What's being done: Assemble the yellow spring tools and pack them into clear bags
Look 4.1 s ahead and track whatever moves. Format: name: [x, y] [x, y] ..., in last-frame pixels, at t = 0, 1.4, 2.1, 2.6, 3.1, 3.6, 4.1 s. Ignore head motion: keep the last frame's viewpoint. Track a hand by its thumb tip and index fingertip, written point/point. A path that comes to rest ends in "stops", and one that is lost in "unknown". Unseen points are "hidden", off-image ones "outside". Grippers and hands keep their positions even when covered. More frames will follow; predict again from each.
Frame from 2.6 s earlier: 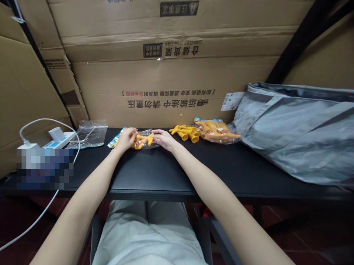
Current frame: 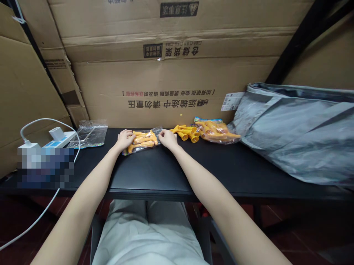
clear bag full of yellow tools: [142, 141] [143, 151] [140, 154] [143, 152] [144, 154] stops
left hand: [134, 136]/[135, 138] [133, 138]/[132, 136] [128, 138]/[128, 141] unknown

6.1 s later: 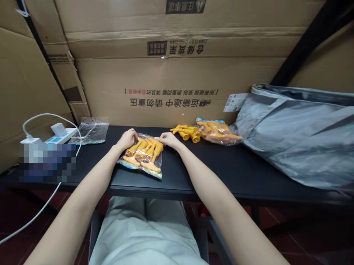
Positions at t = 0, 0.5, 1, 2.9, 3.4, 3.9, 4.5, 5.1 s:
clear bag full of yellow tools: [143, 154] [143, 154] [145, 152] [192, 112] [204, 119] [216, 126] stops
clear bag with colorful header: [92, 131] [92, 131] [92, 131] [92, 131] [92, 131] [92, 131] [92, 131] [99, 133]
left hand: [132, 136]/[137, 140] [137, 134]/[142, 136] [136, 134]/[141, 135] [129, 138]/[132, 136] [130, 138]/[132, 136] [129, 139]/[132, 136] [121, 136]/[115, 127] [126, 137]/[119, 135]
right hand: [153, 138]/[161, 141] [151, 140]/[153, 144] [153, 139]/[151, 140] [204, 113]/[202, 113] unknown

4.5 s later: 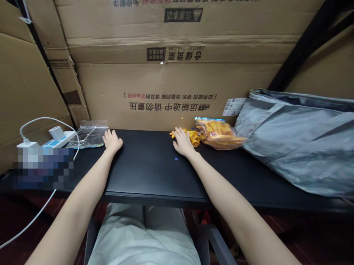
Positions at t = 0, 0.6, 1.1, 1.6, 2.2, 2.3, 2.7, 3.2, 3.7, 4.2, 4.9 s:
clear bag with colorful header: [90, 135] [97, 136] [119, 137] [143, 139] [138, 141] [138, 142] [140, 141] [140, 141] [137, 139] [131, 138] [136, 139]
yellow spring tool: hidden hidden hidden hidden hidden hidden [183, 135] [179, 135] [165, 133] [161, 143] [155, 143]
left hand: [120, 139]/[114, 131] [125, 141]/[118, 138] [135, 146]/[140, 139] [137, 152]/[150, 151] [133, 142]/[131, 144] [129, 139]/[129, 141] [122, 133]/[126, 133] [133, 140]/[129, 140] [132, 143]/[130, 138] [124, 143]/[128, 139] [128, 144]/[133, 140]
right hand: [174, 141]/[172, 133] [173, 144]/[169, 142] [173, 144]/[170, 142] [173, 144]/[170, 142] [174, 142]/[172, 139] [177, 139]/[174, 137] [182, 140]/[182, 137] [179, 139]/[180, 136] [172, 135]/[174, 131] [166, 141]/[166, 140] [160, 144]/[158, 142]

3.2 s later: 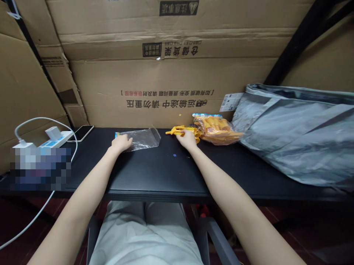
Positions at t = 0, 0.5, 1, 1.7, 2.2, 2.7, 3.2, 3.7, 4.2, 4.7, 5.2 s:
clear bag with colorful header: [138, 139] [135, 137] [129, 137] [135, 137] [131, 137] [127, 137] [128, 137] [135, 139] [140, 138] [143, 138] [149, 141]
yellow spring tool: [177, 132] [164, 130] [159, 140] [154, 141] [153, 142] [154, 143] [153, 141] [149, 143] [145, 140] [143, 139] [140, 142]
left hand: [131, 138]/[128, 139] [131, 141]/[128, 137] [123, 142]/[127, 138] [126, 143]/[132, 139] [146, 142]/[140, 144] [145, 145]/[139, 146] [144, 144]/[145, 146] [135, 135]/[135, 135] [121, 135]/[121, 134] [125, 135]/[128, 134] [128, 140]/[132, 136]
right hand: [177, 136]/[178, 133] [170, 132]/[172, 128] [165, 139]/[165, 137] [158, 141]/[156, 140] [157, 142]/[156, 142] [160, 148]/[160, 143] [159, 145]/[159, 142] [155, 148]/[156, 145] [150, 145]/[152, 143] [151, 143]/[153, 143] [147, 148]/[147, 144]

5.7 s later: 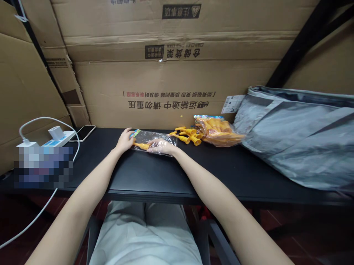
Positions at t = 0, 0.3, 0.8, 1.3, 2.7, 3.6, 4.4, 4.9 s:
clear bag with colorful header: [153, 142] [148, 143] [139, 140] [136, 139] [151, 147] [146, 145] stops
yellow spring tool: [140, 145] [139, 149] [130, 145] [129, 144] [142, 152] [139, 148] stops
yellow spring tool: [181, 138] [181, 138] [181, 138] [175, 135] [150, 142] [146, 139] stops
left hand: [132, 137]/[136, 133] [139, 139]/[143, 137] [129, 138]/[132, 139] [127, 138]/[129, 138] [144, 143]/[146, 139] [137, 136]/[140, 135] [132, 130]/[138, 134] [131, 129]/[138, 134]
right hand: [147, 151]/[146, 147] [146, 154]/[143, 150] [162, 137]/[156, 136] [175, 142]/[173, 139] [152, 144]/[150, 143] [156, 145]/[152, 138] [153, 144]/[151, 137] [153, 144]/[151, 137]

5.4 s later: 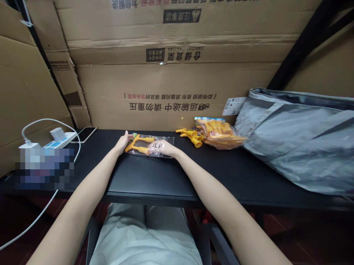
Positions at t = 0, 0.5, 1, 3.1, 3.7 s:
clear bag with colorful header: [149, 146] [150, 146] [148, 148] [136, 143] [136, 143]
yellow spring tool: [138, 149] [137, 149] [134, 150] [128, 148] [128, 148]
yellow spring tool: [145, 139] [144, 139] [142, 140] [133, 138] [133, 137]
yellow spring tool: [190, 135] [190, 135] [190, 135] [176, 141] [167, 143]
left hand: [126, 130]/[135, 135] [131, 131]/[136, 135] [131, 130]/[136, 134] [131, 137]/[131, 137] [131, 137]/[132, 138]
right hand: [149, 151]/[148, 150] [146, 152]/[145, 152] [142, 154]/[140, 154] [175, 134]/[174, 138] [171, 143]/[166, 142]

